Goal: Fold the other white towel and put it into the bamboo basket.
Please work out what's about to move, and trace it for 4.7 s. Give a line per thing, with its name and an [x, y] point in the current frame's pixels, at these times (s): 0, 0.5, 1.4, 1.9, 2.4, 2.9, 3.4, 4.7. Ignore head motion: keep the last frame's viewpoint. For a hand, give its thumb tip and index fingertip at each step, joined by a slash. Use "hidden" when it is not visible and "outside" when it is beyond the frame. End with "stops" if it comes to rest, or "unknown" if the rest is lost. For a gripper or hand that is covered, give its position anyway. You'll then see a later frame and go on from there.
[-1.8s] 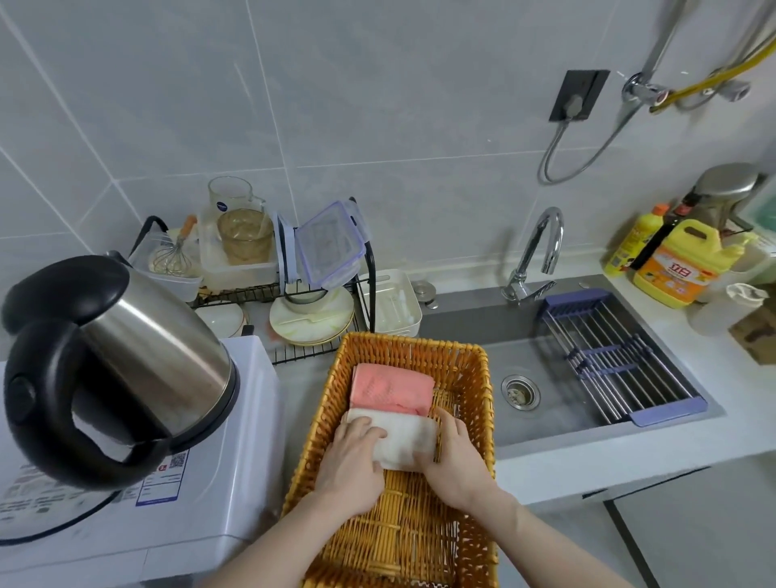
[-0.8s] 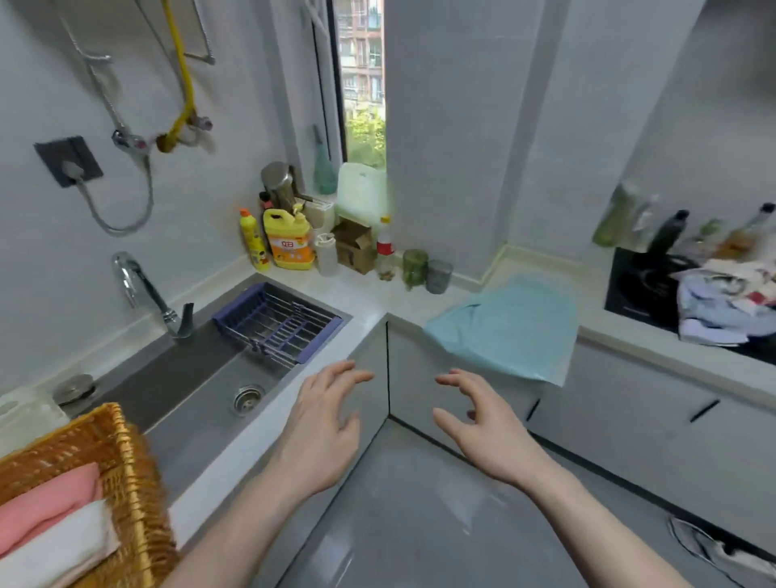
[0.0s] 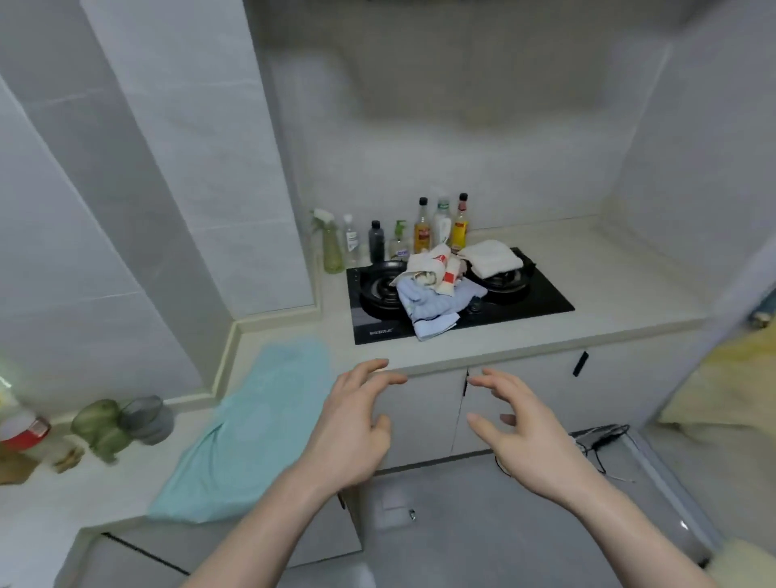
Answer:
white towel with red lettering: [433, 268] [433, 268] [438, 262] [453, 249] [539, 246] [530, 228] [537, 198] [516, 245]
left hand: [374, 417]/[404, 377] [478, 337]/[494, 310] [454, 272]/[448, 267] [479, 236]/[484, 234] [526, 180]/[528, 179] [526, 155]/[538, 138] [531, 144]/[516, 138] [496, 177]/[485, 190]
right hand: [471, 416]/[467, 381] [569, 334]/[564, 309] [554, 245]/[547, 232] [548, 234]/[540, 225] [546, 201]/[542, 187] [543, 179]/[538, 162] [555, 102]/[553, 100] [570, 185]/[566, 190]

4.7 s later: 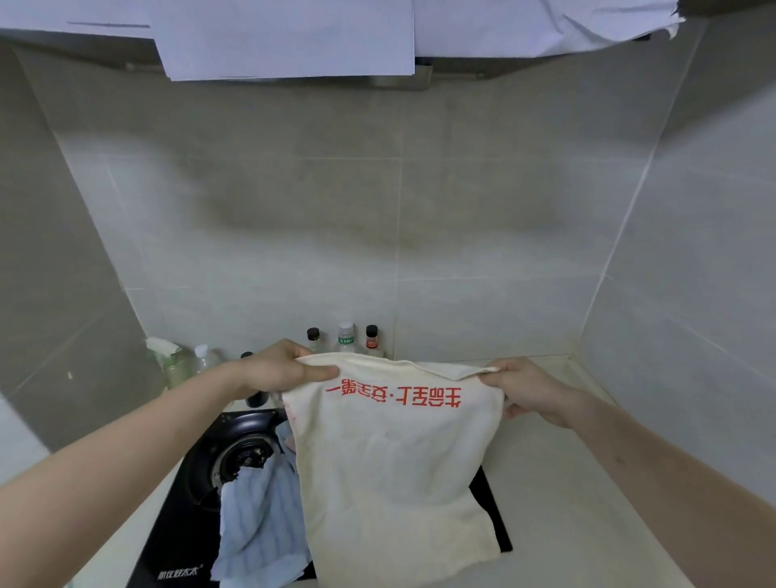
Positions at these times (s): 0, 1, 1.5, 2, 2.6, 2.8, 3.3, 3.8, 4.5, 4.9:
white towel with red lettering: [394, 467] [447, 339] [461, 256] [464, 385] [482, 521] [492, 538] [496, 580] [472, 533] [440, 485] [424, 478]
left hand: [342, 370]/[333, 381] [375, 193]/[363, 215] [385, 154]/[366, 177] [386, 334]/[369, 357] [432, 562]/[401, 580] [443, 569]/outside outside outside [368, 425]/[366, 435] [355, 410]/[352, 419]
right hand: [482, 381]/[477, 389] [516, 199]/[509, 213] [544, 168]/[534, 183] [530, 318]/[540, 340] [577, 493]/[593, 522] [594, 507]/[619, 544] [610, 545]/[628, 578] [574, 539]/[569, 540] [492, 415]/[487, 418] [472, 398]/[468, 399]

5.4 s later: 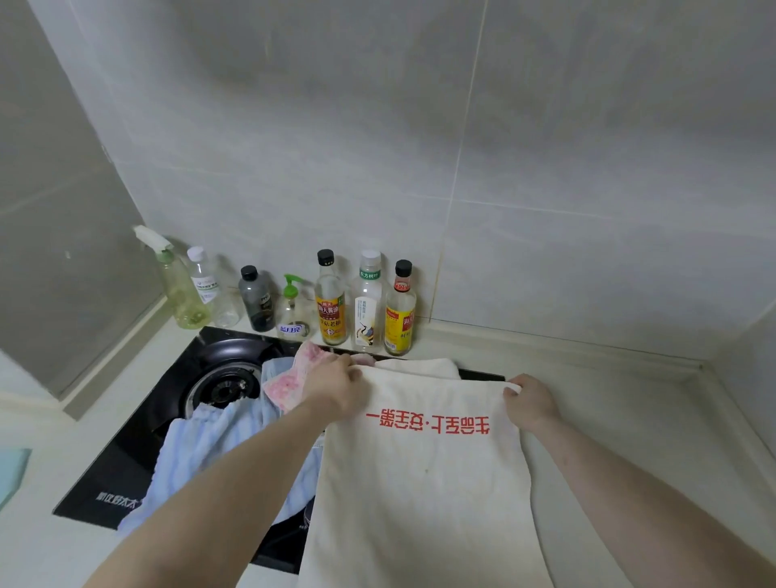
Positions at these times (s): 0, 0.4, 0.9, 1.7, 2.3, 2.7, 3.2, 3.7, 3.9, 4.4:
white towel with red lettering: [424, 479] [422, 476] [426, 485] [439, 543] [432, 550] [429, 551] [434, 570] outside outside outside
left hand: [352, 368]/[364, 376] [362, 386]/[372, 369] [354, 370]/[368, 369] [324, 551]/[338, 534] outside [337, 564]/[311, 549] outside outside outside outside
right hand: [511, 391]/[507, 391] [482, 403]/[473, 387] [494, 398]/[497, 396] [541, 551]/[528, 563] outside [521, 564]/[560, 545] [533, 574]/[534, 579] outside outside outside

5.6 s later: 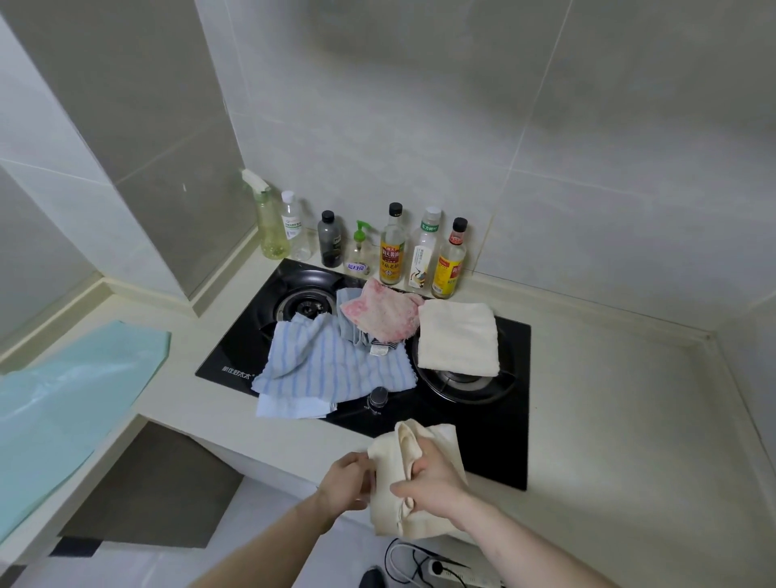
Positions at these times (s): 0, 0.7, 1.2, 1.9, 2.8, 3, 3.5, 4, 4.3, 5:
white towel with red lettering: [410, 475] [412, 481] [422, 481] [415, 482] [447, 493] [448, 506] [284, 557] outside outside hidden
left hand: [372, 466]/[379, 469] [377, 461]/[373, 470] [390, 495]/[411, 467] [390, 481]/[367, 449] [421, 487]/[417, 480] [415, 489]/[407, 478] [223, 581]/[214, 563] outside unknown
right hand: [398, 495]/[406, 437] [436, 511]/[421, 473] [445, 514]/[434, 462] [446, 495]/[450, 449] [473, 471]/[469, 466] [467, 476]/[460, 463] [306, 502]/[291, 493] outside outside unknown

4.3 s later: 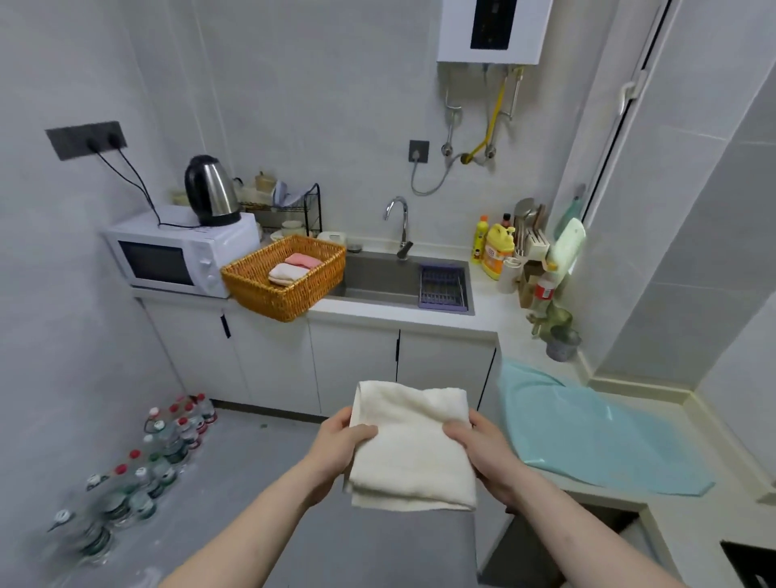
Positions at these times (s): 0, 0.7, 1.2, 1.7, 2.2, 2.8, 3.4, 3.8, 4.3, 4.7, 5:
white towel with red lettering: [411, 445] [355, 329] [274, 286] [262, 246] [267, 229] [259, 248] [265, 263] [267, 265] [270, 269] [268, 266] [264, 257]
left hand: [374, 435]/[377, 421] [325, 336]/[324, 328] [251, 296]/[253, 291] [241, 260]/[246, 248] [245, 231]/[254, 237] [253, 260]/[253, 254] [257, 273]/[272, 264] [257, 277]/[269, 274] [260, 285]/[271, 280] [253, 281]/[267, 279] [256, 271]/[266, 268]
right hand: [447, 435]/[439, 420] [381, 336]/[376, 322] [305, 292]/[301, 282] [291, 258]/[285, 248] [300, 243]/[293, 238] [276, 267]/[280, 263] [283, 282]/[288, 277] [280, 283]/[292, 277] [284, 286]/[289, 283] [284, 285]/[288, 285] [282, 275]/[287, 274]

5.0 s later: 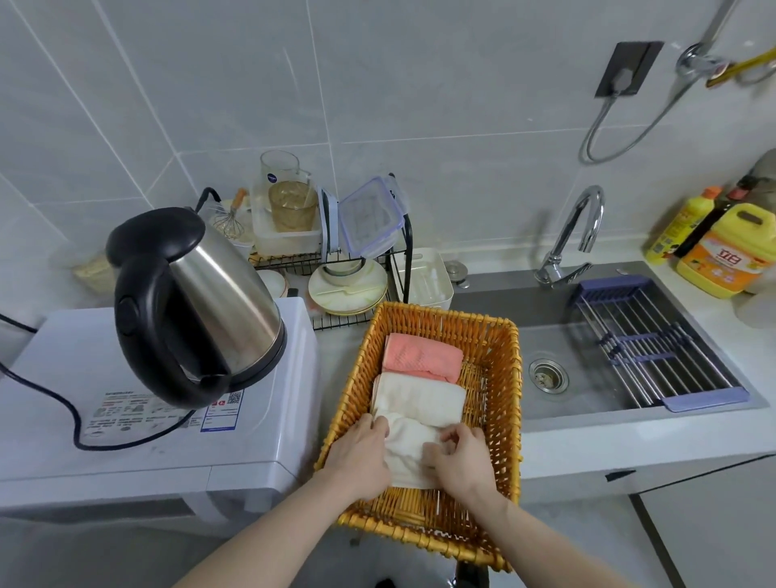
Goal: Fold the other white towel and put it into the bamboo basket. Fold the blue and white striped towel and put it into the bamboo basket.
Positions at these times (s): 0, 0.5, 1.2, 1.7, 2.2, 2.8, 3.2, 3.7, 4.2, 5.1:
white towel with red lettering: [409, 452] [414, 464] [517, 561] hidden hidden hidden hidden hidden hidden hidden
left hand: [378, 464]/[387, 437] [387, 463]/[400, 437] outside/[745, 557] outside unknown
right hand: [434, 449]/[440, 440] [453, 464]/[454, 444] outside outside unknown

